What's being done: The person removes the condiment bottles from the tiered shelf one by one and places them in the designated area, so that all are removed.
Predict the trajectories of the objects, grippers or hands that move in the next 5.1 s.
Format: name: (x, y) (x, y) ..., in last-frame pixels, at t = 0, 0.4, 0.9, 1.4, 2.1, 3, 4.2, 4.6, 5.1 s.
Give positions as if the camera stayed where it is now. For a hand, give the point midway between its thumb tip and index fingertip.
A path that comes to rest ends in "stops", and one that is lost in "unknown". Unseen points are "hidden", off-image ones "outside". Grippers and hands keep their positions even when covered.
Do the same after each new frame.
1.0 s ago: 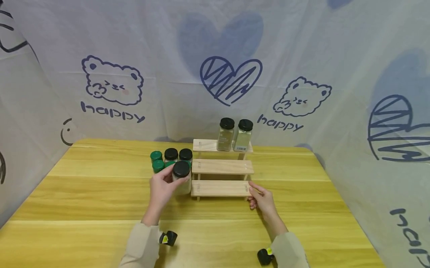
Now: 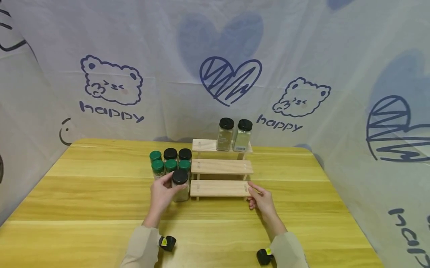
left hand: (183, 176) (183, 174) (183, 174) (177, 174) (181, 173) (209, 167) (221, 138) (219, 131) (223, 125)

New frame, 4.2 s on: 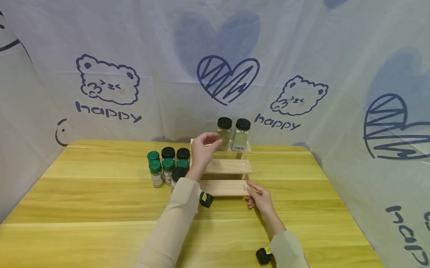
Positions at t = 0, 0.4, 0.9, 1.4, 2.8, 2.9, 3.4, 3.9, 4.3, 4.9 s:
black-lidded glass jar of brown spice: (224, 134) (224, 134) (223, 134) (224, 134) (225, 137) (225, 138) (222, 142) (220, 147) (219, 151) (216, 163)
left hand: (219, 138) (217, 130) (221, 124) (224, 124) (226, 127) (227, 128) (223, 133) (221, 137) (221, 142) (218, 152)

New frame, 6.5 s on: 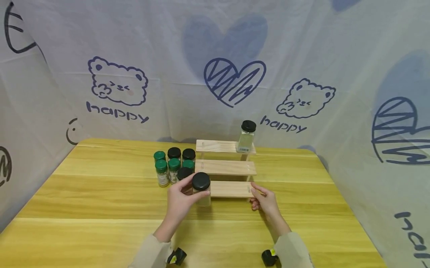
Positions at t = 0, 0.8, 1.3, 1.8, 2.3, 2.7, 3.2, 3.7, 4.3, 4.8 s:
black-lidded glass jar of brown spice: (202, 190) (184, 200) (166, 198) (165, 191) (167, 187) stops
left hand: (203, 180) (187, 188) (171, 188) (168, 181) (170, 178) (172, 177) (169, 178) (167, 177) (167, 177) (182, 179)

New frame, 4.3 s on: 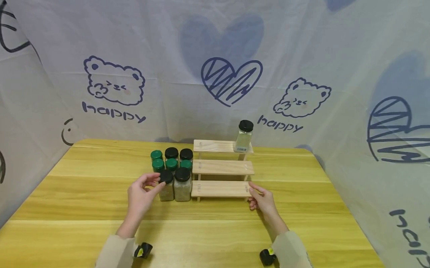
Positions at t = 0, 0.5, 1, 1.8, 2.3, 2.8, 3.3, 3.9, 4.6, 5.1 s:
left hand: (164, 176) (179, 179) (195, 181) (212, 177) (220, 169) (227, 161) (233, 149) (238, 134) (241, 128) (244, 129)

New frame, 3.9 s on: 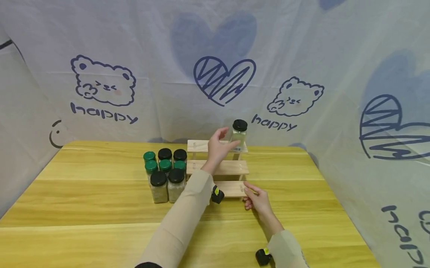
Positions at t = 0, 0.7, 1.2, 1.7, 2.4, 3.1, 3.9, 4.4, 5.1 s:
black-lidded glass jar of pale green seasoning with barcode label: (238, 136) (238, 136) (238, 136) (237, 136) (236, 138) (232, 145) (228, 156) (222, 164) (212, 179)
left hand: (232, 134) (235, 128) (238, 129) (237, 129) (235, 130) (232, 135) (228, 147) (224, 155) (212, 170)

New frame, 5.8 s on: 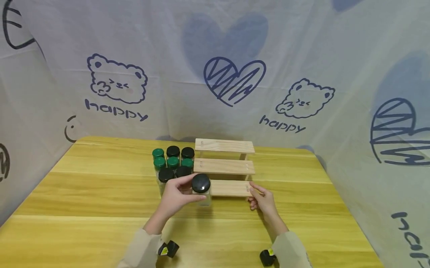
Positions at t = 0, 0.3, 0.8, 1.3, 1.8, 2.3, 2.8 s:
black-lidded glass jar of pale green seasoning with barcode label: (202, 191) (191, 194) (176, 195) (163, 199) (146, 191) (147, 184) (150, 182)
left hand: (202, 183) (192, 186) (177, 187) (165, 191) (149, 183) (150, 176) (153, 175)

